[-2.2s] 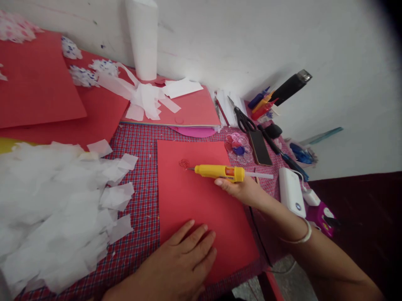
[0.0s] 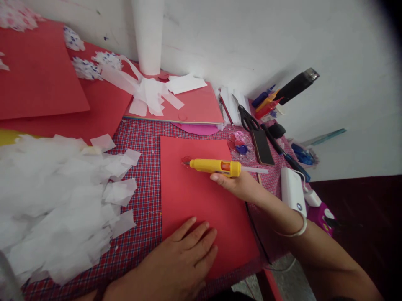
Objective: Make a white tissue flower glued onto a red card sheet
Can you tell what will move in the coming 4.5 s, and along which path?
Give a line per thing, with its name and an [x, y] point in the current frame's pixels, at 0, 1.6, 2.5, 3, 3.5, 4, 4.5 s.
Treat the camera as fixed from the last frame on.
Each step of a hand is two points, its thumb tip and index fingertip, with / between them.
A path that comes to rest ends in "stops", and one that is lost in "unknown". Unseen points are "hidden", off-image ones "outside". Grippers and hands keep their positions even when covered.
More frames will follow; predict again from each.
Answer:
yellow hot glue gun: [217, 167] [220, 160] [224, 173] [261, 173] [291, 173] [316, 173] [310, 175]
left hand: [214, 278]/[218, 249] [213, 278]/[217, 249] [212, 279]/[219, 250] [206, 277]/[218, 248] [196, 258]/[217, 249] [189, 260]/[210, 250] [178, 293]/[196, 265]
right hand: [208, 176]/[199, 166] [211, 168]/[213, 170] [215, 182]/[212, 177] unknown

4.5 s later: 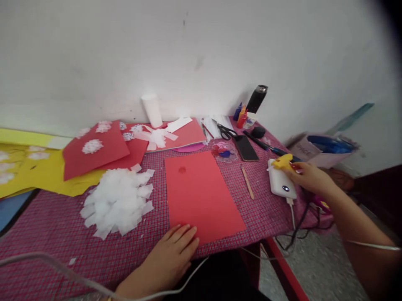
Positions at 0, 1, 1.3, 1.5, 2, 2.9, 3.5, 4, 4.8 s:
yellow hot glue gun: [290, 161] [282, 167] stops
flat wooden craft stick: [247, 181] [252, 180] [254, 164] [207, 161] [201, 165] [196, 177] [198, 177] [195, 172] [207, 186]
small white tissue piece: hidden hidden hidden hidden hidden hidden [146, 188] [136, 178] [175, 179]
left hand: [186, 260]/[199, 243] [186, 257]/[197, 245] [146, 201]/[146, 207] [143, 190]/[142, 196] [147, 188]/[147, 191] [147, 189]/[146, 188] [149, 190]/[149, 191] [140, 178]/[138, 182] [179, 184]/[180, 184]

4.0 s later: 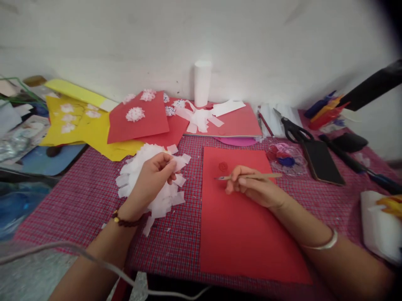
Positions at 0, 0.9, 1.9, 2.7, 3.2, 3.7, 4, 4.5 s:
flat wooden craft stick: [250, 176] [281, 206] [276, 194] [275, 190] [258, 182] [247, 144] [244, 144] [259, 137]
small white tissue piece: [173, 161] [217, 177] [223, 184] [238, 199] [231, 203] [225, 158] stops
left hand: [177, 162]/[174, 167] [226, 187]/[225, 186] [228, 185]/[227, 182] [235, 202]/[242, 205] [238, 203]/[236, 183] [235, 220]/[242, 227] stops
right hand: [237, 180]/[234, 181] [250, 198]/[241, 193] [260, 188]/[240, 187] [249, 194]/[248, 195] [249, 185]/[243, 191] [235, 145]/[233, 152] [232, 149]/[229, 154] [240, 142]/[237, 149]

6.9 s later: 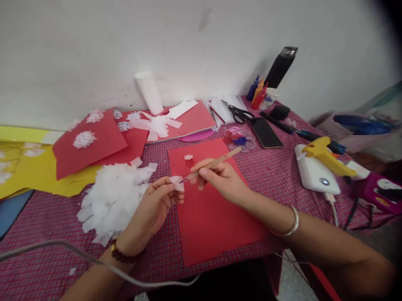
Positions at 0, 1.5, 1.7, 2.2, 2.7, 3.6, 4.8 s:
flat wooden craft stick: [212, 164] [211, 170] [207, 176] [219, 139] [208, 140] stops
small white tissue piece: [177, 182] [187, 191] [192, 193] [199, 155] [194, 156] [193, 157] [190, 157]
left hand: [181, 186]/[179, 187] [189, 191]/[185, 194] [189, 201]/[196, 201] [194, 203]/[199, 196] [194, 204]/[198, 200] stops
right hand: [199, 170]/[192, 174] [197, 177]/[196, 181] [195, 176]/[195, 186] [202, 141]/[207, 148] [196, 146]/[197, 151] stops

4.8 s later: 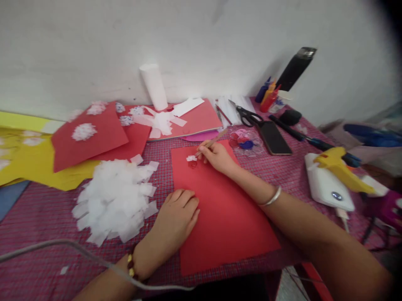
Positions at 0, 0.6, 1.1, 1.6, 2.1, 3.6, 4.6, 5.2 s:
flat wooden craft stick: [212, 142] [222, 138] [226, 139] [211, 160] [211, 156] [209, 162] [205, 160] [220, 139]
small white tissue piece: hidden [156, 165] [170, 167] [174, 173] [176, 173] [177, 177] [178, 178] [204, 158]
left hand: [196, 208]/[200, 205] [153, 172]/[159, 166] [173, 167]/[166, 168] [183, 175]/[180, 174] [177, 178]/[177, 173] [179, 177]/[177, 176] [181, 179]/[177, 183] [202, 207]/[210, 202]
right hand: [199, 147]/[200, 154] [206, 140]/[206, 147] [208, 142]/[203, 146] [190, 165]/[187, 168] [193, 160]/[190, 164] [188, 167]/[187, 172] [191, 170]/[189, 167] [209, 139]/[214, 147]

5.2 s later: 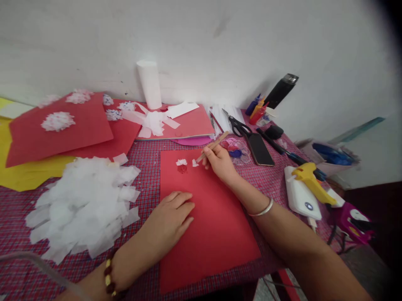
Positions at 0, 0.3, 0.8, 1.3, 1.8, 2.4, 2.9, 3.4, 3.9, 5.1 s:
flat wooden craft stick: [212, 146] [208, 147] [203, 146] [198, 147] [208, 146] [207, 148] [207, 148] [201, 162] [200, 159] [197, 167]
small white tissue piece: [195, 163] [191, 162] [187, 163] stops
small white tissue piece: hidden hidden hidden hidden hidden [132, 194] [131, 176] [164, 175] [168, 178] [165, 185]
left hand: [189, 215]/[196, 210] [188, 214]/[195, 209] [189, 214]/[195, 208] [190, 214]/[195, 208] [193, 218]/[196, 212] [125, 204]/[134, 191] [129, 178]/[131, 182] [169, 178]/[165, 177] [163, 184]/[168, 178] [169, 185]/[166, 190]
right hand: [202, 145]/[205, 153] [197, 147]/[199, 153] [192, 147]/[194, 153] [188, 153]/[188, 156] [199, 146]/[199, 151] [199, 148]/[199, 154] [199, 147]/[199, 153] [184, 166]/[180, 172] [186, 163]/[181, 166] [184, 173]/[180, 174]

